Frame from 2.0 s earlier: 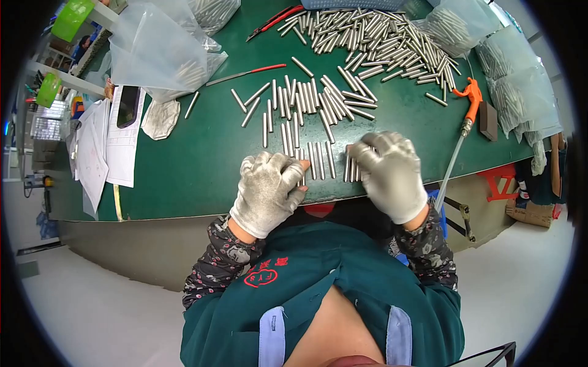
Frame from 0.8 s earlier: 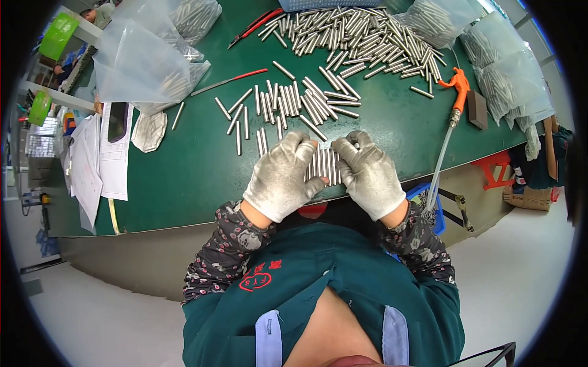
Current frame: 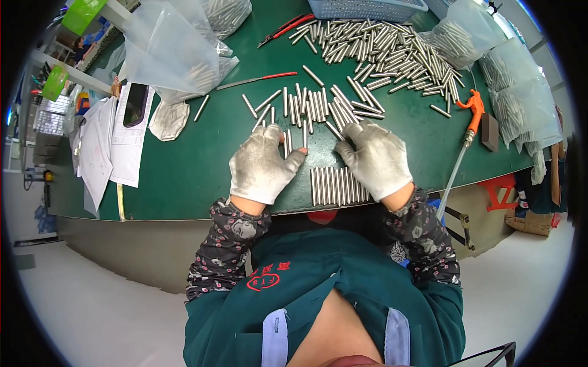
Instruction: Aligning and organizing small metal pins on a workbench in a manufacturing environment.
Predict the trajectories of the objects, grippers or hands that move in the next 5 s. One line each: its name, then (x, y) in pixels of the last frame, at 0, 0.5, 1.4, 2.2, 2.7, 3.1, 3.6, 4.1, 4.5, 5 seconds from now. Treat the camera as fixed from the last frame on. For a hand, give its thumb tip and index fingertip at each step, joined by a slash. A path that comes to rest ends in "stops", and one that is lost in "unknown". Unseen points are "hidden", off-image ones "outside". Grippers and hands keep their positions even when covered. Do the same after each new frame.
small bunch of metal pins: (287, 143) (292, 152) (307, 181) hidden hidden hidden hidden hidden hidden hidden
metal pin: (335, 131) (379, 149) (370, 184) hidden hidden hidden hidden hidden hidden hidden
small bunch of metal pins: (367, 110) (367, 110) (367, 110) (366, 115) (393, 148) (377, 182) (377, 184) (377, 182) (377, 182) hidden
left hand: (299, 153)/(279, 138) (283, 160)/(279, 146) (301, 220)/(306, 151) (309, 195)/(299, 149) (303, 185)/(296, 150) (303, 181)/(297, 149) stops
right hand: (340, 147)/(351, 138) (394, 153)/(396, 152) (364, 215)/(369, 160) (372, 132)/(379, 115) (400, 154)/(407, 154) (386, 177)/(397, 164) (372, 201)/(377, 161) (417, 172)/(409, 149) (401, 194)/(390, 190) (390, 166)/(387, 156)

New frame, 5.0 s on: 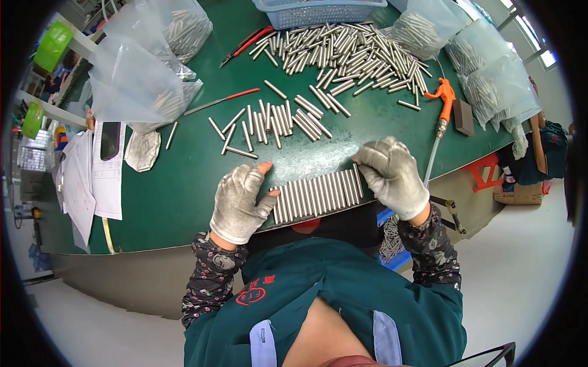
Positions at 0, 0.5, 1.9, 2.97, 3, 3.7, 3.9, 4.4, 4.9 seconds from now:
row of metal pins: (316, 195) (316, 195) (316, 195) (316, 195) (316, 195) (337, 194) (337, 190) (324, 194) (324, 194)
metal pin: (409, 106) (409, 106) (409, 106) (409, 106) (409, 106) (409, 106) (409, 106) (406, 105) (361, 123)
bunch of metal pins: (311, 125) (324, 123) (379, 131) (384, 145) (383, 143) (372, 183) (373, 181) hidden hidden
bunch of metal pins: hidden hidden (322, 100) (322, 100) (322, 100) (322, 100) (322, 100) (332, 104) (336, 114)
left hand: (274, 194)/(268, 165) (276, 196)/(271, 166) (351, 138)/(355, 129) (367, 137)/(358, 131) (364, 131)/(357, 125) (334, 220)/(357, 163) (333, 217)/(363, 162) (306, 118)/(327, 88) (316, 118)/(328, 107)
right hand: (362, 169)/(358, 159) (323, 135)/(342, 129) (382, 137)/(386, 130) (379, 144)/(387, 132) (374, 146)/(383, 131) (362, 206)/(366, 158) (362, 201)/(368, 162) (412, 115)/(406, 103) (371, 120)/(367, 117)

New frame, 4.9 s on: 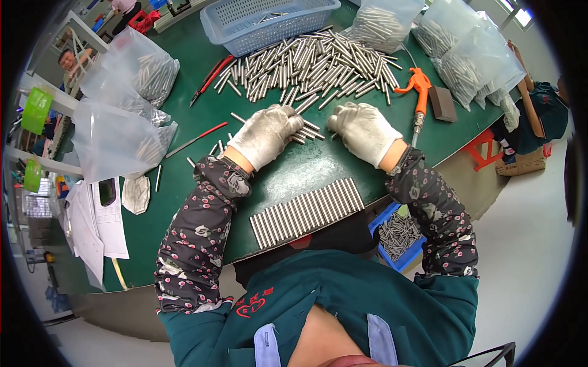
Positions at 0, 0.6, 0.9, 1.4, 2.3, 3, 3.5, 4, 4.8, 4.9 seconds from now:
row of metal pins: (307, 213) (307, 213) (307, 213) (307, 213) (307, 213) (307, 213) (307, 213) (307, 213) (324, 206) (323, 206)
bunch of metal pins: (306, 132) (309, 139) (312, 143) (303, 146) (327, 157) (361, 149) (380, 157) (371, 177) (369, 182) (368, 182)
left hand: (289, 138)/(299, 126) (295, 143)/(306, 125) (302, 147)/(315, 130) (293, 145)/(300, 132) (311, 157)/(308, 150) (349, 157)/(350, 146) (367, 166)/(368, 154) (332, 155)/(347, 146) (341, 172)/(362, 162) (337, 168)/(354, 157)
right hand: (344, 129)/(340, 127) (333, 133)/(324, 129) (331, 142)/(317, 135) (332, 141)/(319, 133) (374, 171)/(374, 169) (380, 141)/(377, 136) (386, 162)/(383, 151) (389, 183)/(388, 175) (391, 191)/(386, 181) (391, 191)/(385, 182)

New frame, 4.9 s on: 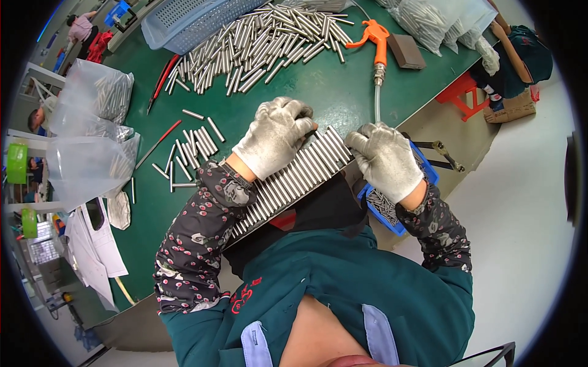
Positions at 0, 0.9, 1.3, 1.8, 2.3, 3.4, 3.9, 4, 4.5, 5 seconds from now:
row of metal pins: (292, 182) (270, 193) stops
batch of metal pins: (195, 146) (195, 146) (200, 147) (205, 145) (208, 137) (205, 146) (214, 139) (215, 140) (206, 151) (208, 165)
left hand: (300, 139)/(316, 124) (204, 179)/(183, 147) (224, 182)/(208, 145) (218, 175)/(200, 142) (217, 173)/(198, 146) (214, 151)/(193, 134) (201, 154)/(198, 150) (200, 153)/(200, 148) (177, 166)/(166, 156) (210, 171)/(212, 161)
right hand: (363, 153)/(354, 145) (243, 136)/(226, 119) (231, 127)/(220, 117) (227, 129)/(215, 133) (237, 119)/(234, 109) (226, 155)/(219, 130) (233, 149)/(224, 111) (238, 147)/(226, 111) (232, 163)/(205, 123) (236, 171)/(215, 139)

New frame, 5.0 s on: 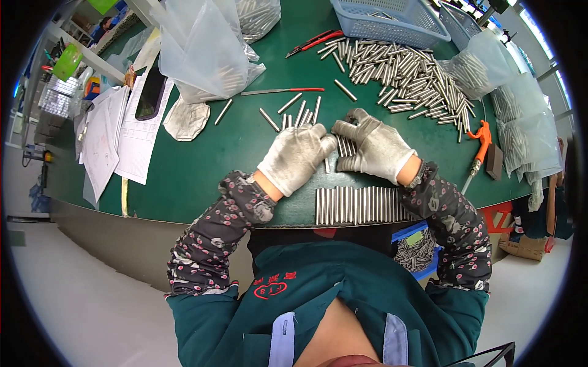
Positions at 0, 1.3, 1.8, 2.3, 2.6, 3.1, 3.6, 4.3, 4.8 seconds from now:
batch of metal pins: (345, 147) (347, 146) (347, 146) (347, 146) (322, 145) (334, 141) (331, 144) (286, 167) (276, 178)
left hand: (316, 150)/(324, 144) (309, 126)/(304, 120) (315, 131)/(325, 121) (287, 151)/(268, 127) (281, 144)/(278, 125) (300, 147)/(311, 137) (318, 170)/(322, 128) (272, 191)/(275, 149) (262, 200)/(267, 160)
right hand: (340, 167)/(339, 127) (331, 128)/(326, 127) (349, 114)/(341, 105) (319, 129)/(305, 116) (324, 138)/(307, 131) (351, 139)/(346, 111) (346, 166)/(340, 125) (321, 144)/(307, 128) (310, 174)/(288, 154)

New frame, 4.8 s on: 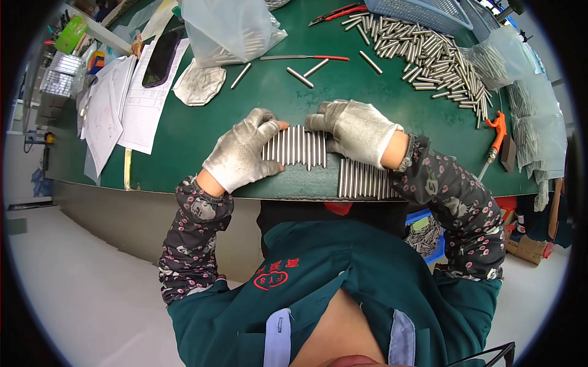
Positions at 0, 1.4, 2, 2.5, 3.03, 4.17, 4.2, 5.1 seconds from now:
metal pin: (370, 61) (364, 72) (331, 93) hidden hidden hidden hidden hidden
metal pin: (316, 67) (316, 67) (302, 81) (318, 79) (309, 80) hidden hidden hidden
batch of metal pins: (294, 147) (302, 180) stops
left hand: (276, 170)/(284, 128) (308, 93)/(293, 70) (307, 103)/(298, 73) (309, 103)/(309, 66) (304, 100)/(306, 62) (321, 131)/(314, 76) (324, 133)/(319, 79) (251, 171)/(257, 139)
right hand: (329, 145)/(306, 123) (378, 75)/(376, 74) (341, 89)/(333, 80) (346, 109)/(342, 102) (333, 88)/(332, 80) (328, 92)/(319, 85) (327, 95)/(319, 90) (366, 104)/(362, 102)

